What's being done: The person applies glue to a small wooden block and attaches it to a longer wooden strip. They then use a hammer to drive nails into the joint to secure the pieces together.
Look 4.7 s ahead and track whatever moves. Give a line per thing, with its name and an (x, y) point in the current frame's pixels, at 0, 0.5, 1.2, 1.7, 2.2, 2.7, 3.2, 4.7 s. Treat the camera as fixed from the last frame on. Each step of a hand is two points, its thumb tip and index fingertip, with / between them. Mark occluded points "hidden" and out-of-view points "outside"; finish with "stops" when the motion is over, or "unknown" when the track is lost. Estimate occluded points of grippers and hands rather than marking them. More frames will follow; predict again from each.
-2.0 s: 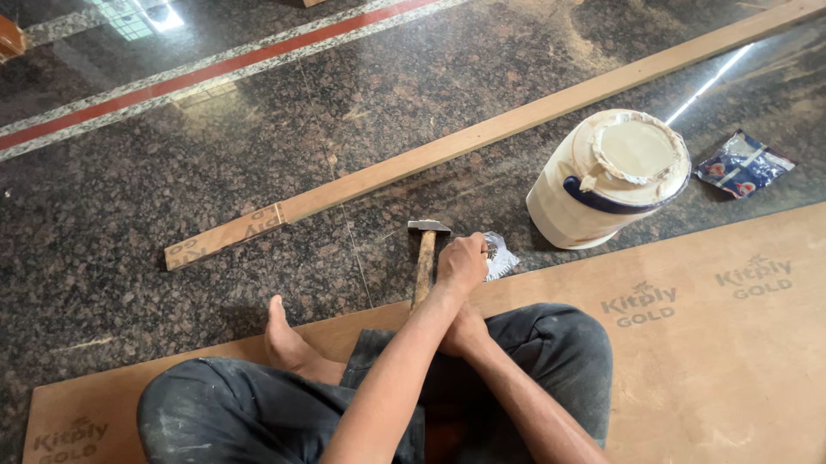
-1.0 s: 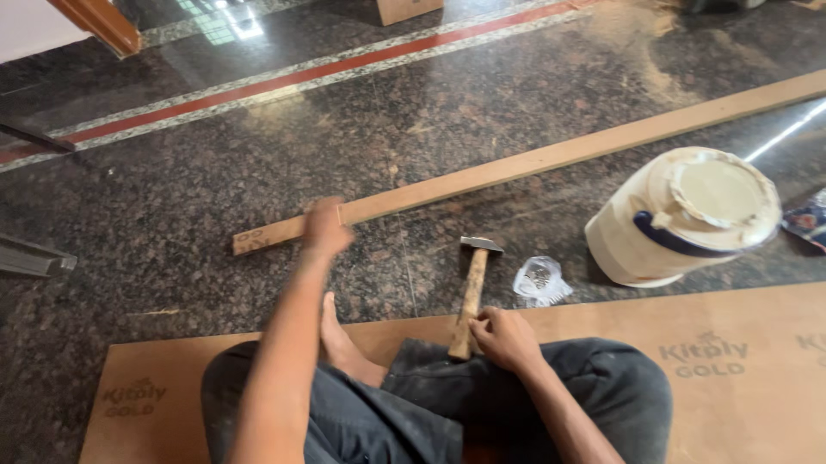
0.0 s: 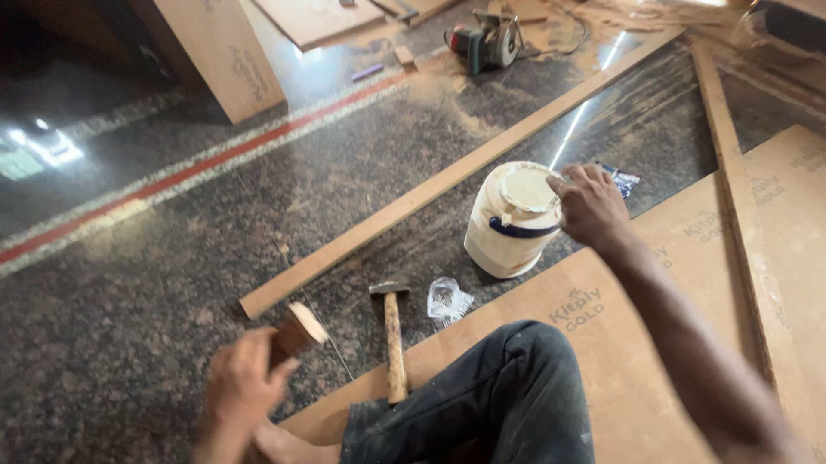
small plywood block: (292, 335) (318, 350) (325, 344) (329, 354) (341, 353) (335, 350) (336, 350) (343, 350)
flat glue spreader strip: hidden (563, 189) (552, 196) (611, 203) (594, 212) (589, 208) (607, 229) (595, 222)
left hand: (293, 365)/(270, 327) (322, 369)/(305, 331) (323, 370)/(312, 324) (334, 372)/(326, 335) (349, 372)/(336, 336) (336, 371)/(329, 333) stops
right hand: (564, 198)/(550, 179) (608, 170)/(612, 174) (560, 173)/(570, 175) (633, 205)/(640, 201) (604, 214)/(610, 218) (587, 206)/(595, 220) (664, 243)/(645, 249) (653, 257)/(626, 236)

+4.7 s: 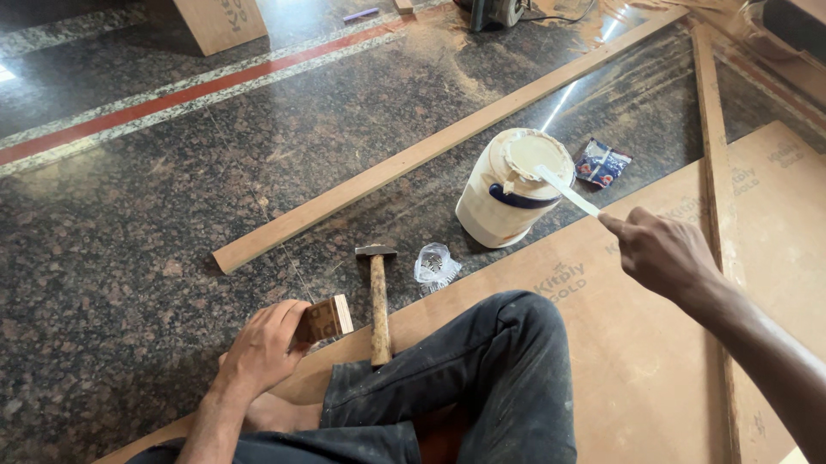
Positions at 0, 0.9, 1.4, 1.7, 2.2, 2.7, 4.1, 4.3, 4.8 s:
small plywood block: (320, 321) (320, 316) (307, 302) (303, 314) (294, 320) (287, 318) (233, 321) (201, 311) (180, 305)
flat glue spreader strip: (576, 198) (590, 211) (441, 255) (377, 304) (404, 292) (407, 289) (397, 300) (397, 297) (368, 303)
left hand: (310, 344)/(307, 302) (310, 340)/(307, 299) (318, 332)/(297, 289) (316, 343)/(291, 297) (305, 351)/(279, 302) (304, 355)/(276, 303) (184, 344)/(199, 306) (121, 349)/(131, 318) (109, 354)/(107, 326)
right hand: (629, 235)/(604, 214) (632, 250)/(610, 233) (487, 324)/(472, 295) (450, 355)/(430, 327) (471, 343)/(458, 318) (470, 349)/(457, 321) (452, 370)/(436, 339) (448, 371)/(437, 337) (432, 377)/(419, 346)

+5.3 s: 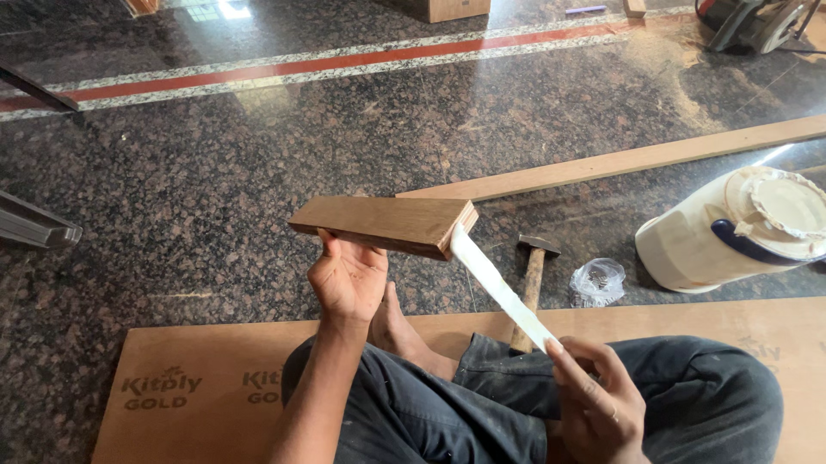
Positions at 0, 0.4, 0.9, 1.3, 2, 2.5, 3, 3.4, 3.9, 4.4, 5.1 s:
small plywood block: (383, 223) (383, 221) (385, 223) (389, 227) (386, 222) (386, 218) (382, 222) (349, 212) (375, 223) (397, 223) (445, 230)
flat glue spreader strip: (507, 296) (495, 317) (499, 283) (536, 249) (474, 289) (510, 263) (562, 215) outside (808, 234) (790, 250) (790, 250)
left hand: (324, 238)/(333, 216) (326, 238)/(328, 218) (325, 238)/(333, 216) (326, 233)/(338, 211) (322, 232)/(339, 204) (330, 231)/(330, 207) (326, 232)/(330, 210) (299, 216)/(331, 208) (328, 223)/(353, 223) (348, 224)/(371, 230) (393, 243)/(403, 272)
right hand: (560, 370)/(552, 344) (552, 380)/(551, 355) (535, 353)/(531, 331) (560, 336)/(567, 309) (513, 371)/(509, 341) (530, 349)/(533, 325) (569, 300)/(577, 275) outside (811, 271)/outside (684, 300)/(682, 288) (479, 247)/(472, 258)

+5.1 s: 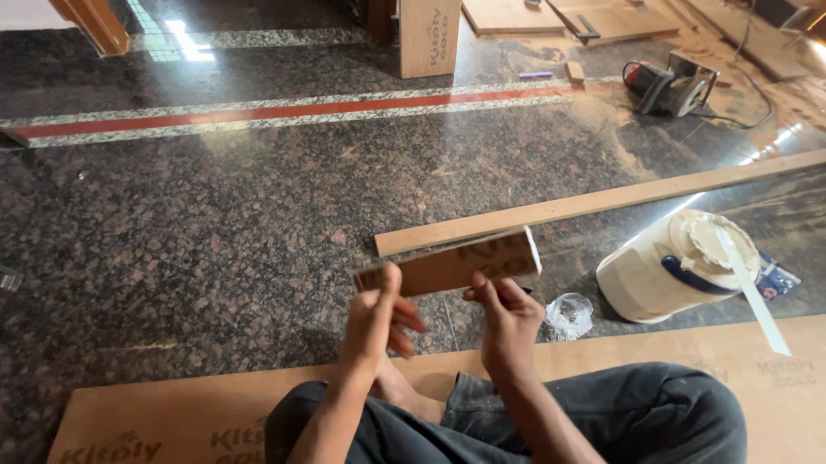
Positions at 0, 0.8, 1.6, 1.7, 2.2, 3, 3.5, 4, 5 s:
small plywood block: (447, 264) (330, 288) (299, 253) (300, 251) (317, 282) (321, 285) stops
left hand: (398, 279)/(405, 307) (357, 287)/(344, 252) (314, 257)/(310, 224) (312, 258)/(307, 223) (334, 286)/(338, 254) (336, 291)/(341, 257) (342, 290)/(342, 258) (342, 289)/(345, 257) (340, 286)/(349, 260)
right hand: (480, 280)/(473, 290) (429, 292)/(419, 304) (399, 247)/(397, 216) (405, 253)/(400, 228) (406, 263)/(400, 235) (405, 263)/(397, 235) (403, 267)/(396, 239) (406, 269)/(397, 241) (408, 274)/(400, 249)

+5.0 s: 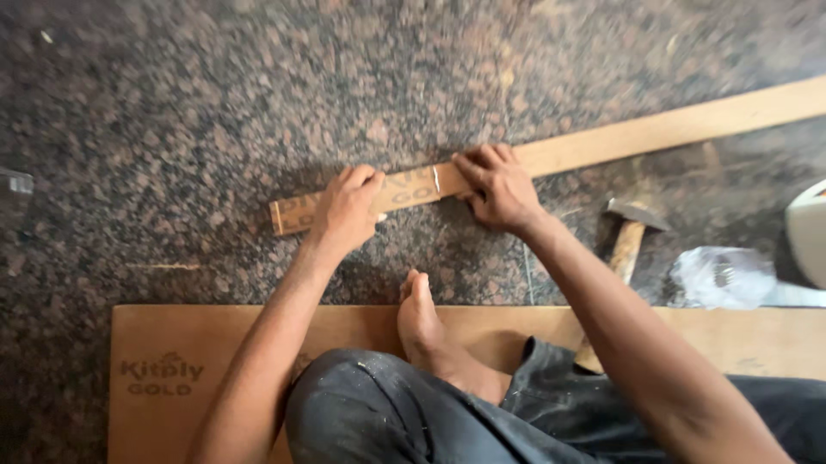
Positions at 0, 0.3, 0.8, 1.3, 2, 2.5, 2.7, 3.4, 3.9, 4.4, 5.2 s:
left hand: (372, 209)/(382, 174) (380, 213)/(381, 175) (416, 208)/(410, 152) (434, 194)/(434, 158) (429, 201)/(436, 150) (426, 211)/(441, 167) (425, 214)/(445, 171) (429, 208)/(445, 167) (432, 203)/(440, 169) (428, 225)/(425, 194) (559, 313)/(564, 285)
right hand: (467, 195)/(457, 157) (473, 192)/(467, 130) (628, 275)/(635, 250) (616, 265)/(623, 246) (613, 271)/(621, 253) (612, 269)/(619, 250) (610, 268)/(618, 248) (611, 266)/(618, 247) (612, 268)/(619, 247) (624, 274)/(633, 254) (609, 350)/(608, 340)

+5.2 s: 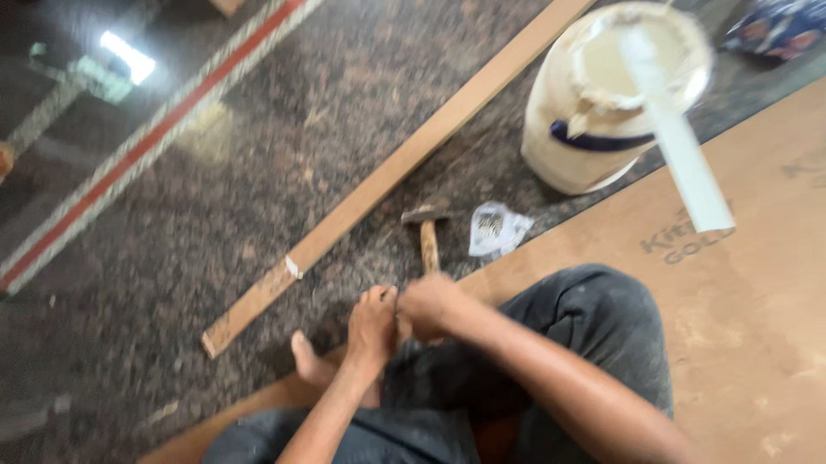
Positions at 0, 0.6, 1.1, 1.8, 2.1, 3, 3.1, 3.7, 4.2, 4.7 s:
hammer with wooden handle: (430, 255) (430, 255) (430, 255) (430, 255) (430, 255) (430, 255) (430, 255) (430, 255) (445, 244) (424, 246)
small metal nail: hidden hidden hidden hidden hidden (383, 233) (382, 245) (278, 264) (284, 252) (290, 255)
left hand: (393, 316)/(393, 294) (407, 330)/(406, 320) (501, 224)/(495, 226) (500, 236)/(499, 234) (484, 218)/(484, 216) (372, 236)/(372, 225) (374, 249)/(374, 242) (277, 269)/(278, 263) (281, 255)/(278, 253) (289, 256)/(286, 255)
right hand: (426, 328)/(427, 321) (431, 296)/(438, 288) (448, 321)/(450, 321) (449, 316)/(452, 315) (435, 313)/(436, 310) (392, 228)/(387, 231) (387, 242)/(389, 245) (422, 253)/(450, 237) (442, 260)/(459, 250) (428, 255)/(432, 257)

